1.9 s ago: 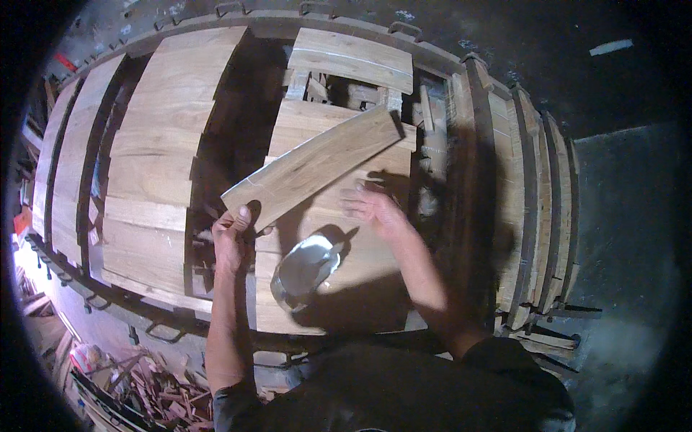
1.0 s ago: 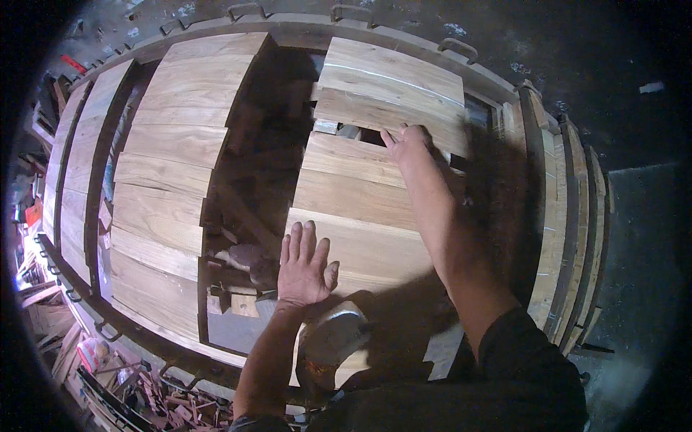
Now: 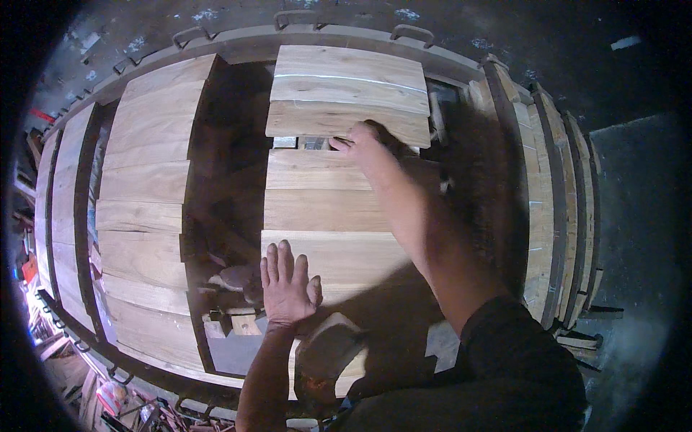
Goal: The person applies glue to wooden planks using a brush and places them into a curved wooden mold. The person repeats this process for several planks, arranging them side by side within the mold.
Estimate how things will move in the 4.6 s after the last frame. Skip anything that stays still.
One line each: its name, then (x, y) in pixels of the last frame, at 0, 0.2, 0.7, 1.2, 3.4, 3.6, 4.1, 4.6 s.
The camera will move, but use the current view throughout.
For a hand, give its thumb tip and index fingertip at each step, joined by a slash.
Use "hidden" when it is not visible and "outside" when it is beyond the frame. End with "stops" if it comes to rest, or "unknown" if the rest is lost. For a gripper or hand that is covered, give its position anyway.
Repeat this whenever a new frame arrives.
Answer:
glue brush: hidden hidden hidden hidden (364, 351) (362, 352) (384, 326) (376, 292)
left hand: (316, 279)/(301, 259) (315, 279)/(301, 259) (314, 278)/(301, 257) (315, 278)/(302, 257) (325, 384)/(294, 364) (317, 376)/(289, 351) (303, 411)/(286, 399) (303, 412)/(287, 402)
right hand: (352, 122)/(343, 118) (353, 121)/(342, 118) (347, 115)/(342, 117) (359, 146)/(368, 134) (372, 354)/(370, 349) (379, 350)/(380, 346) (402, 319)/(403, 315) (403, 304)/(393, 301)

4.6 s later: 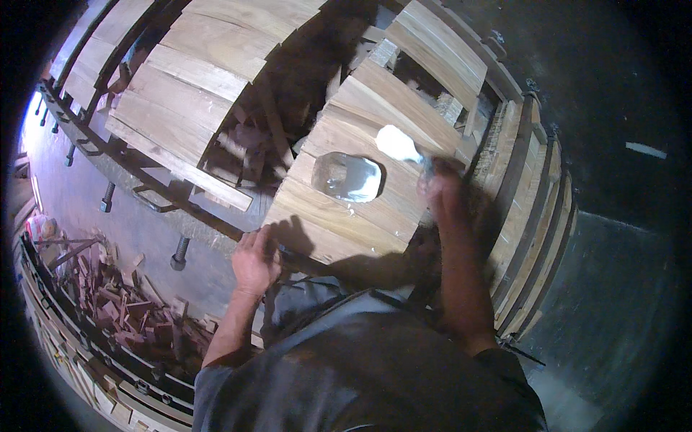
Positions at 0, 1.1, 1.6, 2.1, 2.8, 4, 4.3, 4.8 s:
glue brush: (411, 153) (429, 140) (457, 161) (473, 170) (415, 132) (484, 185) (420, 141) (359, 130)
right hand: (430, 166)/(421, 165) (444, 143)/(443, 140) (468, 165)/(468, 161) (479, 178)/(482, 169) (423, 143)/(423, 130) (487, 197)/(492, 191) (427, 163)/(431, 149) (377, 147)/(377, 136)

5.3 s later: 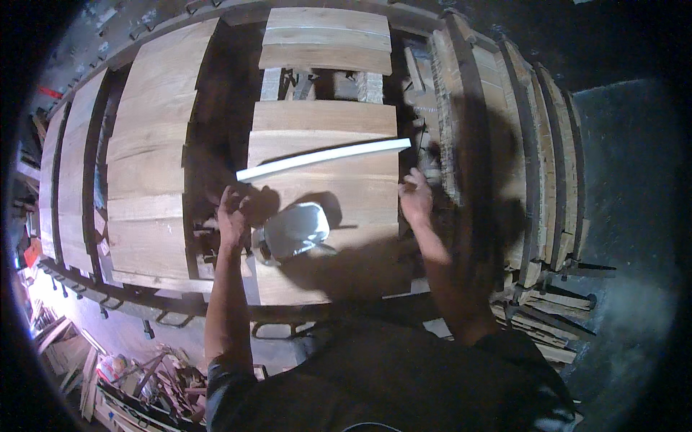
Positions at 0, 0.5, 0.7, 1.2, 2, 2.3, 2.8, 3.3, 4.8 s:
light wooden plank: (324, 158) (324, 115) (325, 90) (324, 85) stops
orange-tan wooden plank: (325, 117) (325, 117) (325, 117) (325, 117) (325, 117) (325, 117) (325, 117) (323, 174) (311, 181)
glue brush: (322, 246) (322, 246) (322, 246) (322, 246) (322, 246) (322, 246) (322, 246) hidden (335, 228)
left hand: (246, 200)/(236, 186) (258, 127)/(252, 121) (269, 99)/(253, 90) (276, 100)/(251, 82) (275, 94)/(249, 78) (276, 91)/(249, 76) (261, 122)/(253, 113) (248, 193)/(244, 174) (277, 262)/(255, 219)
right hand: (399, 186)/(407, 171) (398, 128)/(406, 119) (394, 105)/(401, 96) (390, 106)/(402, 94) (387, 99)/(399, 82) (389, 102)/(406, 84) (395, 125)/(398, 128) (396, 175)/(401, 161) (354, 212)/(351, 214)

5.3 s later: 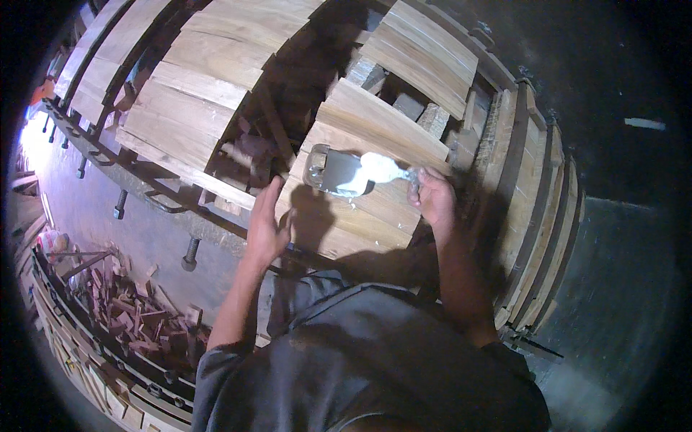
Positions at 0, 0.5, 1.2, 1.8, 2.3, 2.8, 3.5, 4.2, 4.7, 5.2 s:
glue brush: (394, 172) (353, 106) (421, 145) (456, 168) (445, 161) (334, 107) (438, 161) (389, 133) (360, 120) (354, 198)
left hand: (290, 213)/(277, 179) (279, 244)/(270, 225) (276, 243)/(268, 225) (273, 242)/(261, 224) (276, 242)/(266, 225) (277, 242)/(269, 225) (273, 241)/(263, 225) (274, 241)/(266, 228) (276, 241)/(269, 227) (259, 189)/(253, 173)
right hand: (422, 171)/(409, 171) (372, 100)/(371, 100) (438, 146)/(436, 144) (471, 175)/(470, 171) (451, 166)/(451, 161) (345, 108)/(344, 103) (448, 180)/(448, 174) (399, 145)/(398, 135) (374, 133)/(374, 124) (415, 198)/(426, 186)

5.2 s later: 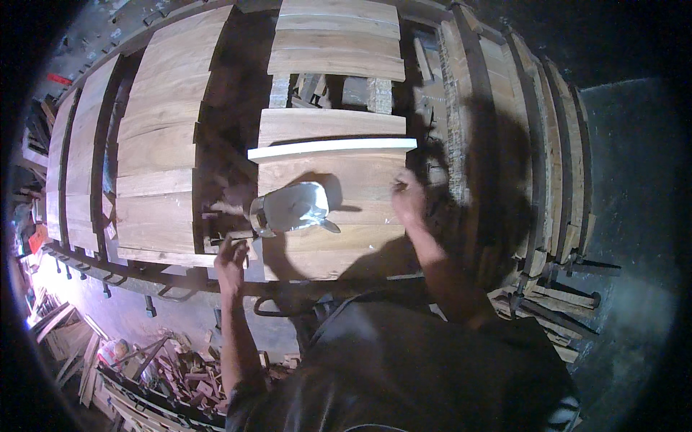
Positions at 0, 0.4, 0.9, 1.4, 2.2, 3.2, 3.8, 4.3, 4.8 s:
orange-tan wooden plank: (332, 148) (328, 136) (331, 88) (328, 82) (332, 86) stops
pale wooden plank: (333, 124) (333, 124) (333, 124) (333, 124) (333, 124) (331, 168) stops
glue brush: (323, 222) (323, 222) (323, 222) (323, 222) (323, 222) (323, 222) (322, 217) (325, 226) (346, 240)
cut plastic glue jug: (291, 208) (291, 208) (291, 208) (291, 208) (291, 208) (291, 208) (295, 211) (292, 246) (288, 247)
left hand: (243, 248)/(234, 235) (261, 156)/(256, 144) (283, 101)/(264, 90) (279, 105)/(262, 89) (276, 106)/(271, 102) (254, 175)/(248, 158) (285, 229)/(261, 191) (284, 262)/(251, 228) (284, 282)/(251, 266)
right hand: (392, 185)/(399, 167) (403, 155)/(411, 154) (401, 106)/(410, 100) (393, 112)/(404, 101) (402, 108)/(409, 104) (409, 177)/(412, 164) (332, 220)/(324, 208) (341, 212)/(334, 215) (370, 216)/(364, 222)

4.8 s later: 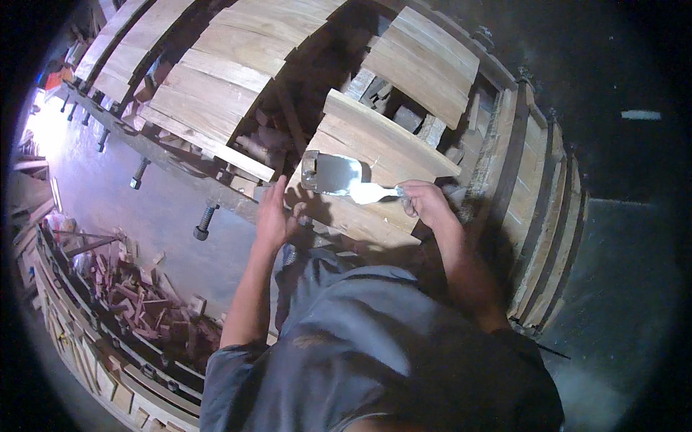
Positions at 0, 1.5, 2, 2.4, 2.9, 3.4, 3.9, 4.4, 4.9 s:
glue brush: (383, 192) (447, 156) (472, 176) (424, 138) (340, 81) (461, 179) (373, 171) (484, 183) (484, 180)
left hand: (302, 207)/(282, 176) (268, 205)/(263, 194) (273, 200)/(268, 189) (276, 201)/(270, 189) (287, 208)/(275, 191) (276, 206)/(269, 193) (271, 202)/(262, 191) (258, 207)/(253, 198) (258, 193)/(269, 198)
right hand: (407, 185)/(399, 190) (459, 160)/(458, 155) (483, 181)/(481, 178) (437, 137)/(437, 135) (356, 81)/(356, 82) (476, 187)/(477, 188) (384, 180)/(382, 176) (487, 200)/(487, 196) (483, 195)/(486, 190)

